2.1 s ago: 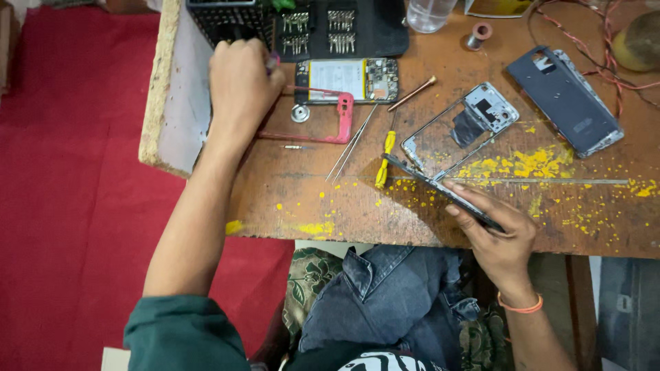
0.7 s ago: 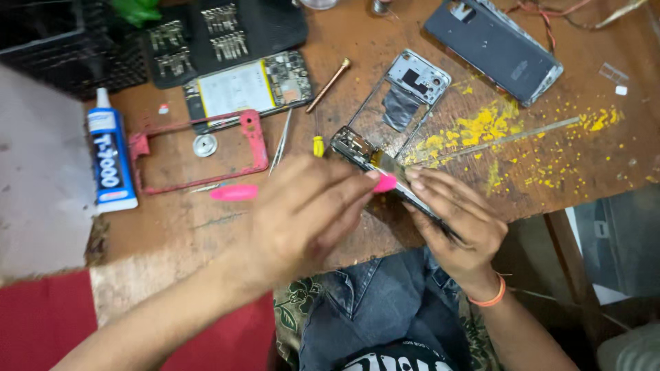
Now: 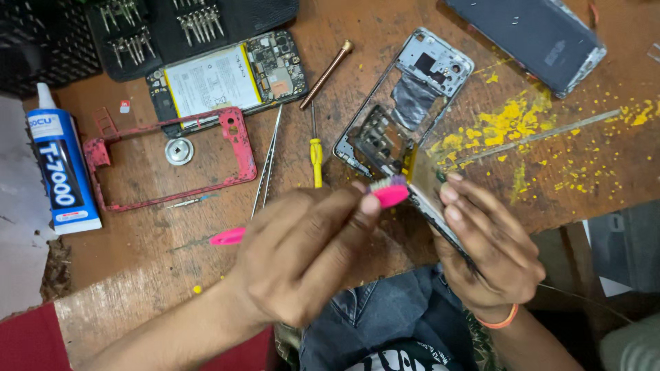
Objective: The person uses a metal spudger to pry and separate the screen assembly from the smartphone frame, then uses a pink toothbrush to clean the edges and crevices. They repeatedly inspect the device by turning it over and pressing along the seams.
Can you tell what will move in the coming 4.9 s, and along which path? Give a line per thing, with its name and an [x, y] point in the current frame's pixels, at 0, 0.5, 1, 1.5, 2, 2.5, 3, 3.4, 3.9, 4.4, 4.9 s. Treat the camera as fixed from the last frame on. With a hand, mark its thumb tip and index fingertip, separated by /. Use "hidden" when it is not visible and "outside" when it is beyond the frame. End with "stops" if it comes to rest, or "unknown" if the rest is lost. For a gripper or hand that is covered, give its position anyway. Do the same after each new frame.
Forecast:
black smartphone with exposed back: [415, 185] [417, 179] [419, 176] [420, 175] [424, 177] [426, 176] [422, 176] [421, 173] [425, 174] [432, 183] [474, 264]
pink toothbrush: [309, 216] [315, 231] [309, 233] [317, 238] [321, 246] [312, 236] [322, 241] stops
left hand: [372, 231]/[374, 199] [375, 230]/[376, 210] [377, 232]/[376, 218] [383, 240]/[382, 225] [393, 257]/[389, 243] [371, 255]/[376, 226] [387, 236]/[407, 198] [391, 241]/[407, 199] [389, 238]/[402, 193] [402, 241]/[370, 152] outside/[459, 242]
right hand: [440, 217]/[451, 200] [439, 215]/[451, 200] [441, 213]/[452, 205] [442, 217]/[453, 210] [449, 211]/[459, 204] [445, 217]/[462, 202] [448, 222]/[454, 214] [448, 227]/[448, 219] [451, 229]/[455, 218] [456, 221]/[468, 211] [448, 340]/[513, 324]

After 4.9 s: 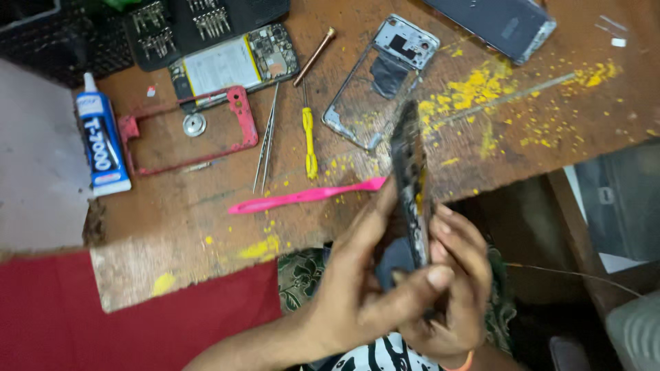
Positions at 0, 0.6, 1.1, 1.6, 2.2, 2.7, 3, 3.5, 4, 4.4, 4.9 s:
black smartphone with exposed back: [412, 201] [461, 327] [422, 211] [413, 183] [415, 188] [416, 189] [417, 190] [417, 193] [420, 196] [424, 198] [431, 204]
left hand: [441, 283]/[397, 182] [398, 354]/[435, 310] [432, 236]/[373, 177] [420, 206]/[375, 161] [417, 209]/[369, 166] [416, 211]/[369, 168] [415, 211]/[368, 164] [414, 217]/[369, 166] [414, 223]/[377, 176] [420, 231]/[380, 176] [417, 227]/[390, 190]
right hand: [401, 275]/[440, 244] [458, 347]/[513, 298] [449, 242]/[506, 229] [440, 210]/[490, 202] [431, 217]/[488, 208] [434, 219]/[495, 210] [435, 220]/[494, 212] [434, 233]/[493, 220] [428, 249]/[493, 235] [432, 258]/[494, 245] [449, 241]/[506, 224]

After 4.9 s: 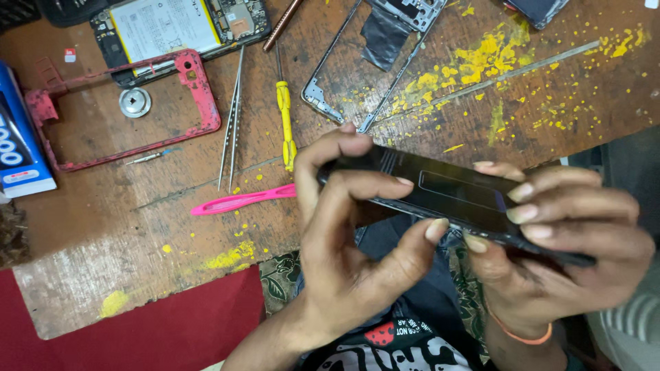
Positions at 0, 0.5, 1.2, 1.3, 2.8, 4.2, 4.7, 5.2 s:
black smartphone with exposed back: [454, 201] [477, 216] [445, 219] [446, 214] [432, 219] [429, 222] [440, 227] [465, 135]
left hand: [437, 230]/[404, 184] [423, 254]/[427, 224] [397, 247]/[401, 233] [393, 246]/[400, 230] [382, 243]/[378, 226] [390, 233]/[376, 224] [393, 276]/[383, 231] [436, 270]/[422, 197]
right hand: [475, 246]/[546, 225] [483, 232]/[540, 177] [450, 247]/[449, 157] [452, 242]/[450, 149] [443, 238]/[445, 158] [449, 238]/[453, 173] [458, 220]/[496, 164] [514, 191]/[436, 102]

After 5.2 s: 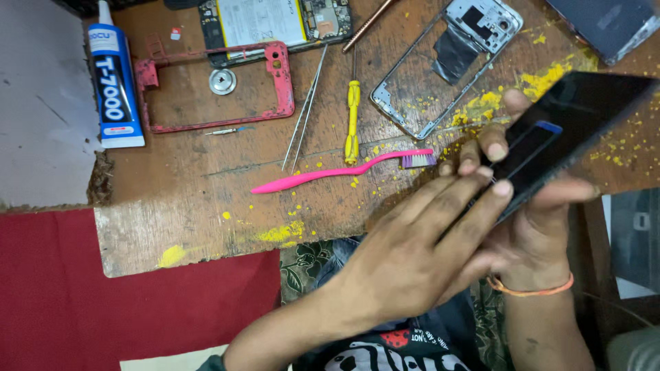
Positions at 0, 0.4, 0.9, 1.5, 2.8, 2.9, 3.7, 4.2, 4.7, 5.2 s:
black smartphone with exposed back: [541, 144] [543, 158] [534, 168] [556, 137] [561, 166] [563, 166] [568, 168] [564, 166] [573, 171] [568, 167]
yellow screwdriver: [354, 106] [354, 106] [362, 101] [483, 247] [491, 262] [492, 263] [500, 258] [500, 254] [498, 265] [494, 269]
left hand: [494, 266]/[494, 195] [338, 126]/[359, 91] [342, 114]/[356, 87] [537, 247]/[513, 228] [554, 227]/[515, 229] [557, 232]/[516, 231] [585, 229]/[533, 236] [569, 223]/[522, 237] [578, 213]/[548, 215] [535, 250]/[497, 253]
right hand: [585, 201]/[506, 115] [606, 211]/[509, 106] [615, 202]/[494, 91] [616, 198]/[544, 75] [575, 249]/[553, 123] [576, 248]/[556, 120] [581, 261]/[556, 123] [579, 258]/[552, 122] [586, 265]/[562, 125] [584, 260]/[559, 122]

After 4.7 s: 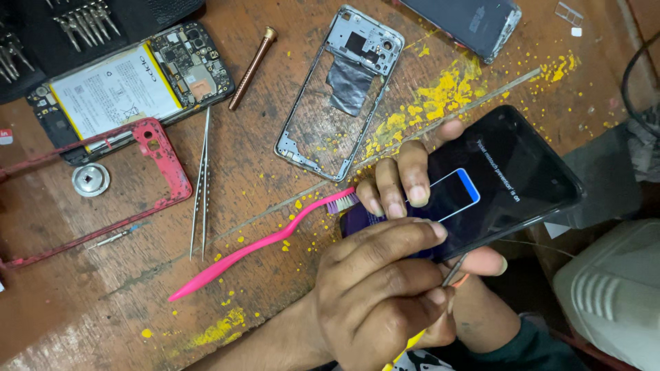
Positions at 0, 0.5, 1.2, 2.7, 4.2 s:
black smartphone with exposed back: [466, 191] [461, 187] [460, 189] [464, 194] [428, 209]
yellow screwdriver: [422, 328] [421, 321] [423, 324] [421, 333] [122, 286]
left hand: [478, 248]/[454, 252] [453, 283]/[421, 295] [451, 285]/[431, 285] [460, 276]/[436, 296] [411, 252]/[419, 226]
right hand: [499, 278]/[446, 148] [496, 274]/[442, 145] [500, 270]/[446, 145] [506, 270]/[445, 130] [428, 246]/[399, 142]

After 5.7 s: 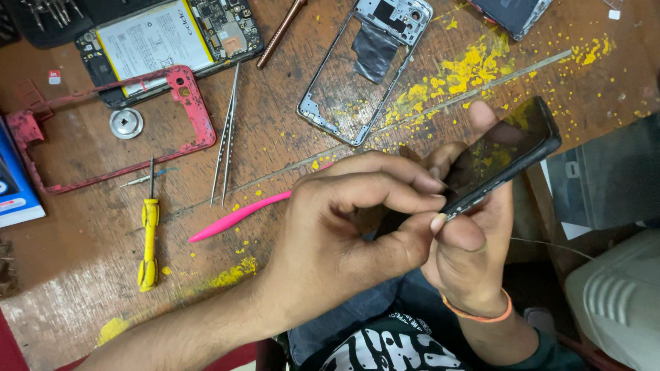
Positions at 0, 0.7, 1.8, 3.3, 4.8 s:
black smartphone with exposed back: [469, 175] [465, 177] [467, 177] [466, 174] [499, 186]
left hand: [432, 232]/[431, 215] [431, 232]/[428, 215] [426, 233]/[425, 221] [423, 232]/[414, 220] [457, 283]/[459, 208]
right hand: [445, 225]/[474, 125] [443, 229]/[475, 121] [429, 215]/[474, 125] [455, 240]/[470, 120] [513, 223]/[481, 127]

